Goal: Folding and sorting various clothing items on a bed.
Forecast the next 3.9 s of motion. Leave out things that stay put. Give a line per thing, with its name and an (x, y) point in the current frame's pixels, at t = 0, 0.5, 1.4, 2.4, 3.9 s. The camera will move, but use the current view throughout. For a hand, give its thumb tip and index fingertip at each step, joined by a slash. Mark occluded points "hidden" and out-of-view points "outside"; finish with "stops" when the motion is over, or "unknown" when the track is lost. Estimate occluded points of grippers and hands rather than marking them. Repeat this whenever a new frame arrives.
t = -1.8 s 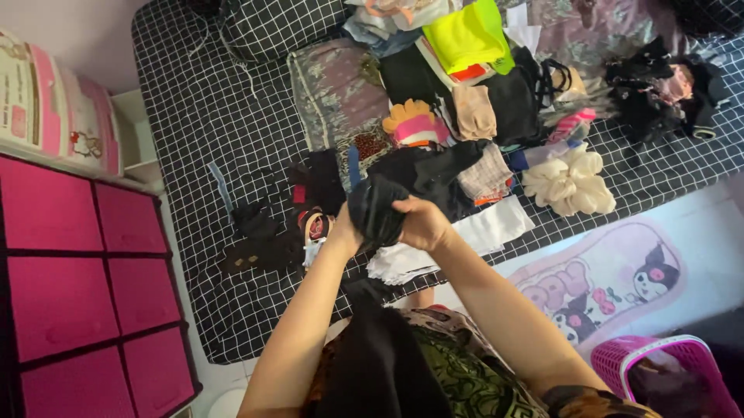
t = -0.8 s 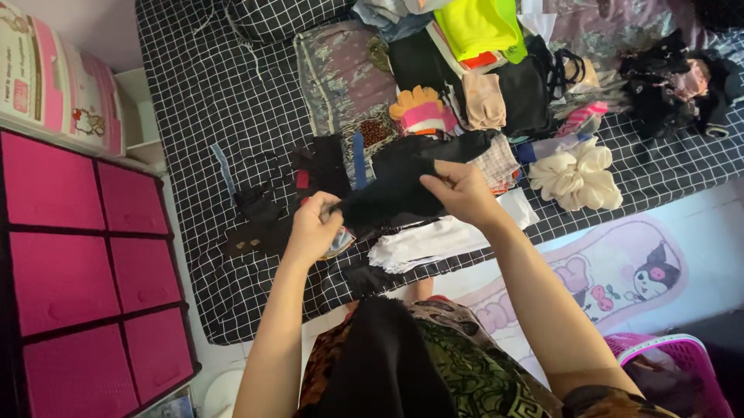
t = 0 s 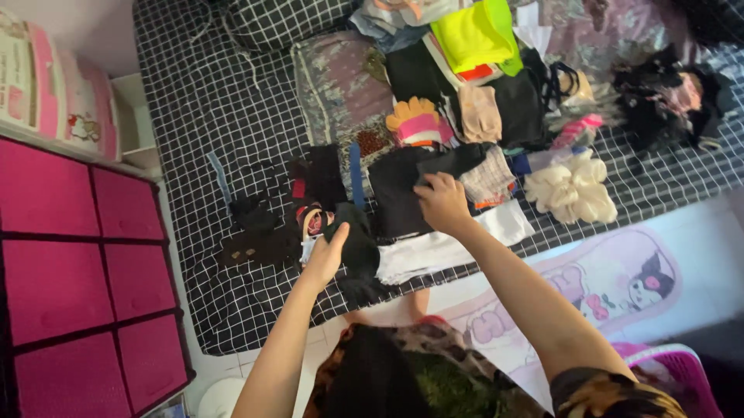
black sock: (355, 238) (334, 210) (357, 230) (282, 179) (306, 163)
black sock: (451, 164) (421, 166) (372, 194) (294, 172) (312, 160)
left hand: (345, 226)/(347, 233) (334, 203)/(329, 197) (358, 204)/(359, 193) (252, 141)/(261, 123) (300, 132)/(287, 133)
right hand: (416, 197)/(414, 187) (424, 162)/(422, 154) (367, 165)/(379, 160) (364, 171)/(336, 186) (329, 161)/(338, 159)

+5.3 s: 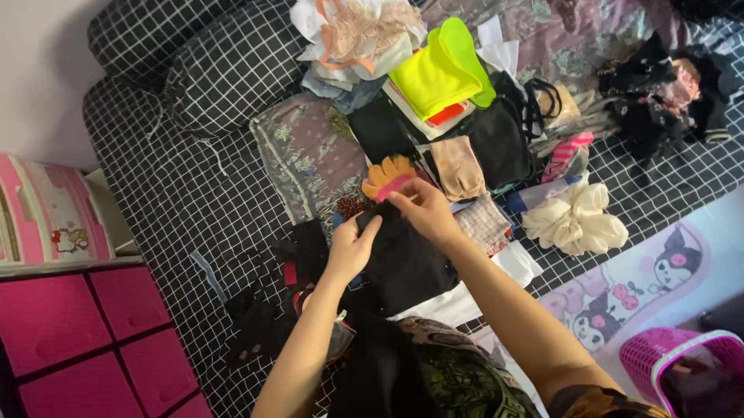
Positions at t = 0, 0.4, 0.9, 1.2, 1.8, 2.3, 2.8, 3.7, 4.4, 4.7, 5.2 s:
black sock: (386, 238) (389, 235) (382, 207) (399, 202) (452, 168) (452, 179) (458, 180) (433, 192) stops
black sock: (389, 236) (392, 233) (385, 204) (402, 198) (455, 166) (454, 176) (458, 178) (432, 190) stops
dark brown sock with tan diamonds: (296, 258) (296, 258) (296, 258) (296, 258) (296, 258) (296, 258) (296, 258) (278, 273) (190, 335) (166, 354) (223, 326)
left hand: (379, 219)/(380, 222) (381, 221)/(378, 214) (382, 223)/(380, 189) (411, 218)/(352, 185) (451, 166)/(438, 145) (443, 178)/(441, 178) (320, 240)/(320, 237) (292, 249)/(286, 245) (214, 329)/(210, 305) (189, 355)/(190, 349) outside/(282, 394)
right hand: (391, 193)/(396, 195) (390, 205)/(396, 204) (418, 182)/(395, 204) (423, 195)/(408, 187) (470, 151)/(470, 158) (454, 172)/(461, 158) (433, 205)/(441, 172) (356, 248)/(351, 227) (234, 258)/(232, 254) (229, 260)/(232, 264) (277, 239)/(241, 228)

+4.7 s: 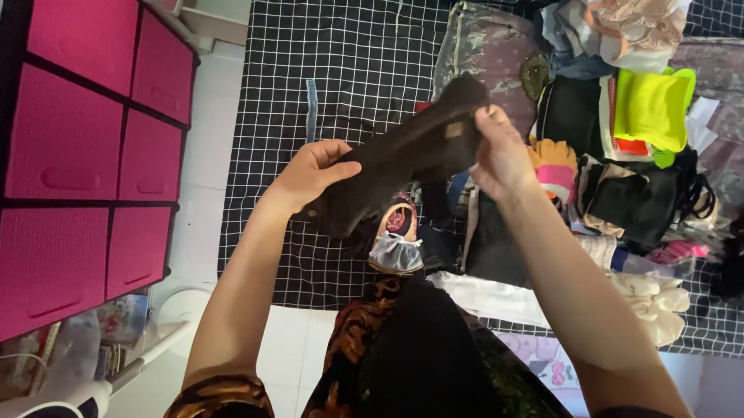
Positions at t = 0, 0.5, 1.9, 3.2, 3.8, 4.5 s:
dark brown sock with tan diamonds: (401, 154) (510, 172) (624, 264) (574, 302) (614, 321) (680, 272)
dark brown sock with tan diamonds: (320, 217) (320, 217) (371, 197) (543, 254) (523, 222) (595, 193)
left hand: (358, 170)/(358, 165) (439, 294)/(460, 272) (365, 180)/(373, 185) (590, 248)/(573, 196) (460, 191)/(473, 177) (624, 142)/(627, 134)
right hand: (478, 112)/(477, 116) (574, 128)/(559, 90) (674, 246)/(646, 209) (594, 227)/(552, 203) (638, 240)/(589, 217) (719, 259)/(689, 209)

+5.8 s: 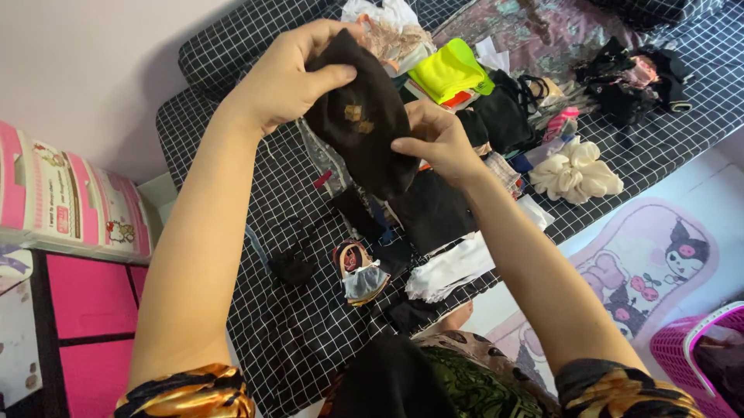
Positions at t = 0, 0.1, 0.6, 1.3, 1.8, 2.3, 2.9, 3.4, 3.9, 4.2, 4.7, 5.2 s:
dark brown sock with tan diamonds: (370, 125) (368, 123) (373, 130) (416, 170) (423, 211) (426, 214) (417, 201) (418, 161) (433, 209) (433, 212) (427, 200) (456, 150)
dark brown sock with tan diamonds: (360, 116) (360, 116) (364, 124) (414, 167) (421, 208) (424, 210) (417, 197) (416, 159) (432, 208) (433, 211) (425, 198) (454, 146)
left hand: (353, 75)/(364, 39) (351, 72)/(364, 34) (335, 97)/(348, 59) (419, 234)/(435, 217) (440, 258)/(451, 243) (414, 192)/(411, 179) (407, 195)/(387, 191) (421, 174)/(410, 158) (426, 241)/(428, 219) (422, 212)/(416, 220) (431, 221)/(409, 217) (446, 156)/(442, 158)
right hand: (397, 145)/(403, 124) (394, 155)/(389, 133) (421, 153)/(426, 144) (443, 174)/(440, 170) (453, 267)/(434, 258) (440, 226)/(450, 230) (431, 196)/(438, 191) (432, 174)/(429, 161) (452, 229)/(437, 214) (440, 205)/(449, 215) (432, 204)/(421, 179) (465, 151)/(466, 143)

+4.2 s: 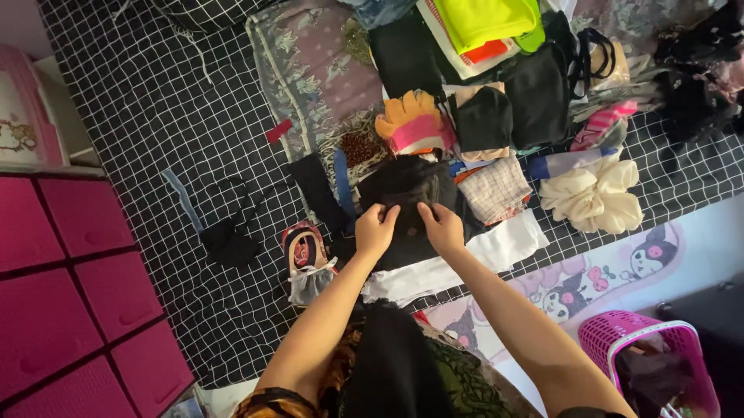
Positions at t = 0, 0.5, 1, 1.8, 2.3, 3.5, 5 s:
dark brown sock with tan diamonds: (410, 209) (405, 199) (459, 144) (476, 117) (464, 108) stops
dark brown sock with tan diamonds: (409, 211) (403, 199) (456, 142) (476, 114) (447, 102) stops
black fabric band: (317, 190) (317, 190) (317, 190) (317, 190) (301, 192) (369, 274) (412, 259)
left hand: (397, 207)/(388, 212) (405, 220)/(381, 207) (443, 154)/(438, 145) (332, 184)/(327, 183) (310, 206)/(306, 210) (360, 299)/(362, 292) (397, 250)/(401, 244)
right hand: (420, 205)/(428, 217) (410, 211)/(402, 178) (470, 152)/(475, 138) (460, 138)/(464, 101) (376, 184)/(378, 180) (386, 231)/(380, 227) (426, 256)/(421, 244)

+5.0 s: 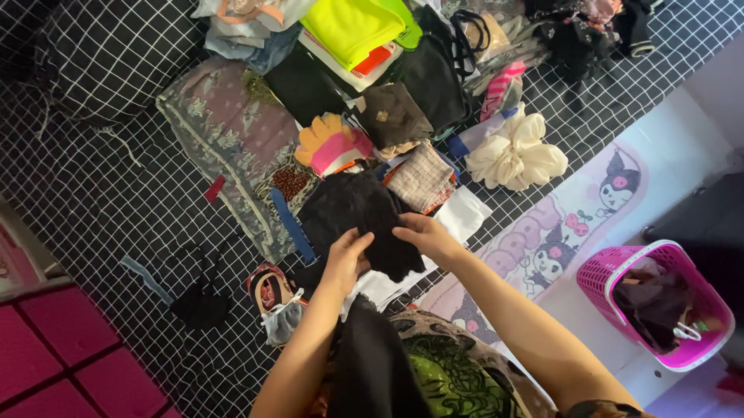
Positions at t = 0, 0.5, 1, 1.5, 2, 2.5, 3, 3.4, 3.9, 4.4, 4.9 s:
black fabric band: (384, 238) (348, 192) (261, 109) (261, 117) stops
dark blue fabric strip: (292, 224) (292, 224) (292, 224) (286, 181) (235, 206) (239, 244) (245, 247) (243, 251) (279, 145) (391, 107) (371, 150)
small red bow: (215, 188) (215, 188) (215, 188) (215, 188) (215, 188) (215, 188) (231, 153) (325, 127) (391, 119) (402, 130) (383, 158)
left hand: (368, 235)/(372, 229) (338, 205)/(331, 186) (249, 114)/(234, 97) (303, 195)/(289, 195) (249, 211)/(248, 208) (250, 243)/(244, 240) (261, 247)/(256, 245) (253, 246)/(252, 244) (290, 181)/(294, 172) (397, 147)/(399, 147) (368, 158)/(377, 154)
right hand: (395, 231)/(389, 223) (361, 196)/(347, 173) (275, 101)/(263, 79) (304, 158)/(299, 151) (270, 166)/(272, 165) (249, 185)/(240, 178) (246, 153)/(244, 147) (341, 133)/(341, 119) (403, 130)/(403, 122) (403, 163)/(406, 155) (402, 163)/(398, 146)

